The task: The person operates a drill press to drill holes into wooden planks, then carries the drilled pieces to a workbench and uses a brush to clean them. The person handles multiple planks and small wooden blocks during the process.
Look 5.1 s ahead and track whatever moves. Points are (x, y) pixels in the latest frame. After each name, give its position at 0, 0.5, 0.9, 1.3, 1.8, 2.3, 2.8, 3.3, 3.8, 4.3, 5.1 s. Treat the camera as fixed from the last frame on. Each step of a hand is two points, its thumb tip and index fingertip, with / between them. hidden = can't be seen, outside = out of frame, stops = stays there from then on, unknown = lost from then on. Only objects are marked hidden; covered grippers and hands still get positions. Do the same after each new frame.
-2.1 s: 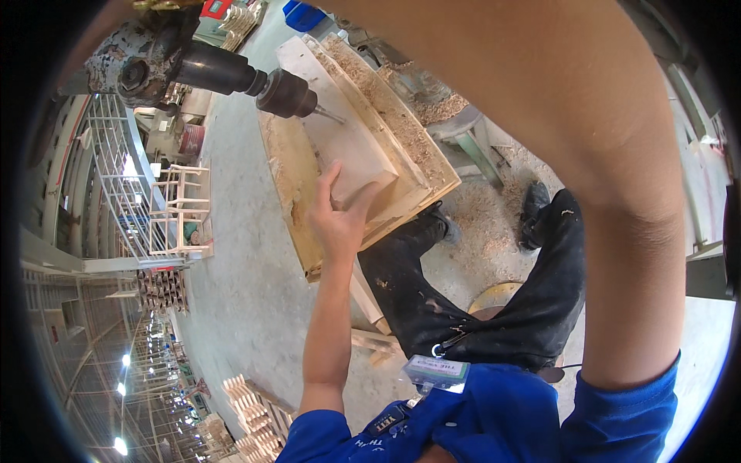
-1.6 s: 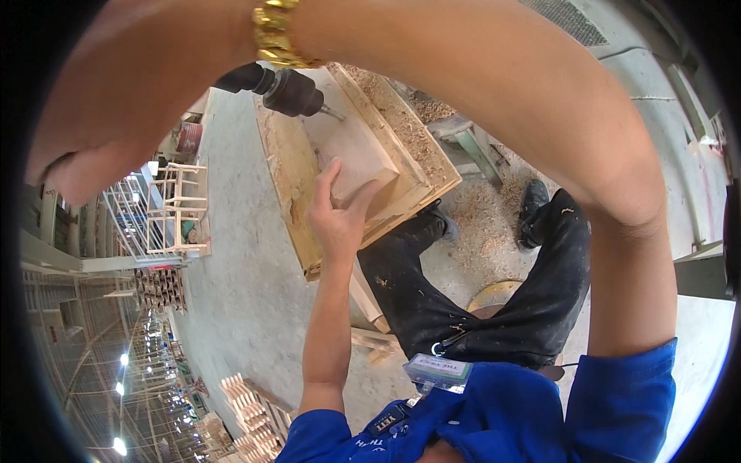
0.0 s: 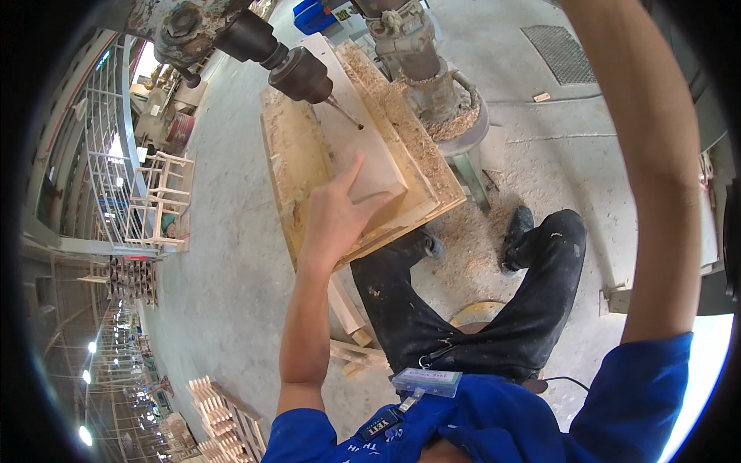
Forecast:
curved wooden plank with drilled holes: (350, 123) (346, 119) (333, 118) (297, 157) (287, 158) (301, 170) (325, 204) (332, 208) (292, 295) (234, 376) (316, 321)
metal drill press feed handle: hidden (410, 23) outside outside outside outside outside outside outside outside outside
left hand: (386, 198)/(357, 159) (305, 137)/(315, 96) (316, 137)/(350, 98) (333, 173)/(327, 111) (358, 165)/(343, 114) (364, 196)/(354, 137) (411, 233)/(395, 164) (296, 242)/(286, 195) (287, 315)/(259, 285) (213, 368)/(212, 398) (324, 354)/(285, 334)

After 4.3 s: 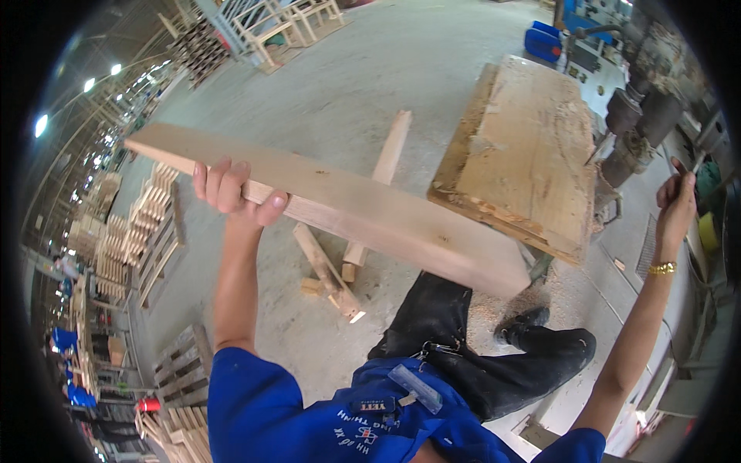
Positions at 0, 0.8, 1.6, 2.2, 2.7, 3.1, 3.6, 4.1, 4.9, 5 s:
curved wooden plank with drilled holes: (324, 197) (408, 232) (439, 180) (428, 221) (430, 197) (414, 147) (408, 159) (415, 171) (395, 154) (385, 167)
metal drill press feed handle: (696, 166) (680, 161) (695, 175) (696, 173) (703, 179) (701, 182) (695, 173) stops
wooden drill press jig table: (523, 156) (523, 156) (523, 156) (527, 160) (537, 150) (534, 135) (540, 135) (535, 129) (543, 123) (552, 128)
left hand: (292, 166)/(282, 191) (374, 261)/(369, 212) (459, 195)/(421, 170) (418, 184)/(446, 186) (435, 188)/(459, 191) (428, 131)/(445, 133) (410, 142)/(425, 153) (418, 139)/(427, 140) (404, 123)/(409, 128) (380, 159)/(375, 144)
right hand: (690, 170)/(671, 157) (687, 170)/(674, 154) (693, 177)/(678, 162) (692, 173)/(677, 157) (698, 187)/(681, 171) (697, 189)/(679, 170) (692, 182)/(672, 163) (686, 176)/(669, 158) stops

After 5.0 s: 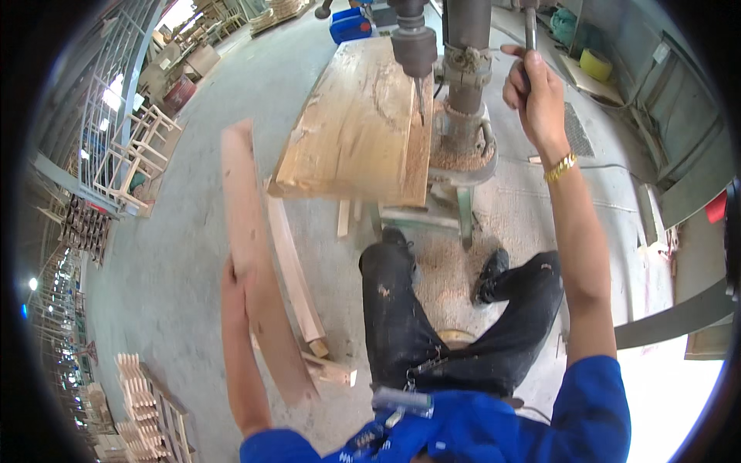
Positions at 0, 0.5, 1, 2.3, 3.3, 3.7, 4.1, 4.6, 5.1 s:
curved wooden plank with drilled holes: (257, 266) (383, 314) (400, 274) (309, 217) (317, 181) (348, 259) (373, 314) (381, 291) (387, 289)
metal drill press feed handle: (530, 37) (537, 41) (540, 35) (533, 34) (534, 33) (518, 33) (523, 34) (536, 39) (546, 9)
left hand: (246, 266)/(237, 252) (361, 384)/(344, 345) (392, 309)/(388, 284) (300, 173)/(304, 178) (341, 114)/(323, 124) (362, 261)/(328, 223) (403, 301)/(366, 247) (412, 259)/(373, 205) (420, 258)/(374, 206)
right hand: (531, 48)/(499, 50) (547, 46)/(511, 44) (545, 47)/(507, 42) (534, 46)/(502, 42) (537, 48)/(504, 42) (522, 47)/(491, 45) (529, 45)/(495, 43) (549, 35)/(512, 44) (550, 0)/(529, 4)

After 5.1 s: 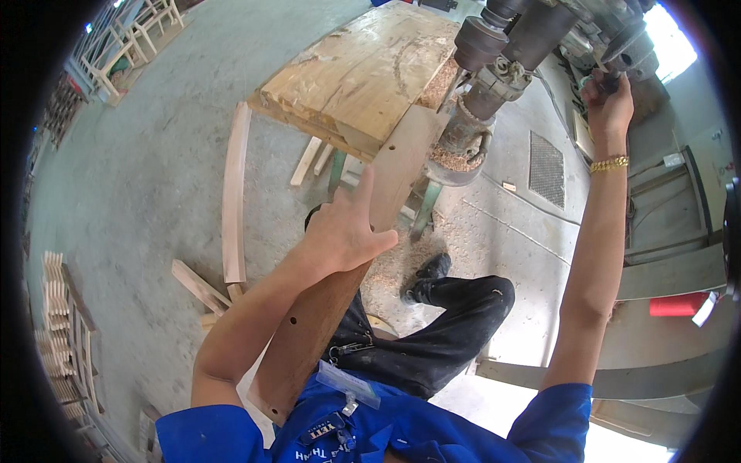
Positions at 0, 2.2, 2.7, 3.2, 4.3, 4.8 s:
curved wooden plank with drilled holes: (343, 255) (353, 239) (393, 229) (433, 226) (446, 231) (385, 243)
metal drill press feed handle: (611, 76) hidden hidden hidden hidden (595, 97)

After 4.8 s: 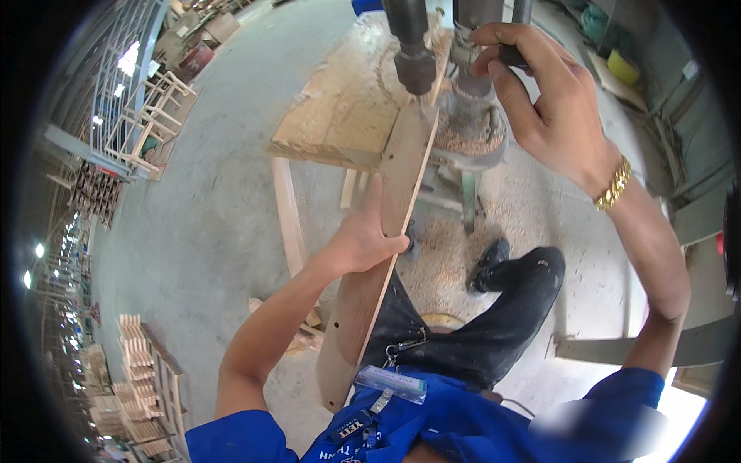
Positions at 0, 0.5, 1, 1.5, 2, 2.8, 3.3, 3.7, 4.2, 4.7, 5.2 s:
curved wooden plank with drilled holes: (377, 249) (379, 260) (310, 304) (255, 322) (282, 312) (336, 166) stops
metal drill press feed handle: (519, 29) (527, 30) (533, 31) (541, 38) outside (555, 4) (552, 15) outside hidden hidden hidden
wooden drill press jig table: (353, 95) (353, 95) (353, 95) (353, 95) (353, 95) (353, 95) (369, 111) (378, 134) (386, 157) (386, 123) (386, 123)
left hand: (402, 243)/(369, 179) (405, 246)/(372, 182) (324, 335)/(277, 289) (231, 365)/(283, 344) (261, 336)/(299, 313) (302, 96)/(292, 94) (282, 161)/(300, 168) (277, 212)/(278, 205) (318, 201)/(319, 181) (295, 195)/(304, 178) (300, 197)/(307, 179)

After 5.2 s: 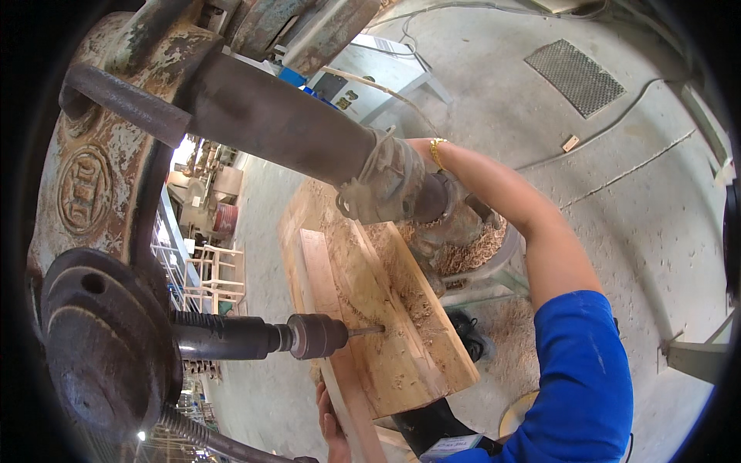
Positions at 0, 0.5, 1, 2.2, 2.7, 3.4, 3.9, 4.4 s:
curved wooden plank with drilled holes: (338, 365) (338, 365) (368, 370) outside outside outside (276, 391) (368, 373)
left hand: (325, 416)/(332, 383) (330, 396)/(326, 376) (343, 357)/(329, 329) outside outside outside outside/(409, 462) (432, 434)/(417, 442)
right hand: (380, 156)/(374, 156) (427, 141)/(429, 129) (556, 360)/(547, 338) outside/(269, 449) (305, 459)/(305, 455) outside/(282, 447) (241, 393)/(245, 383) (344, 359)/(349, 353)

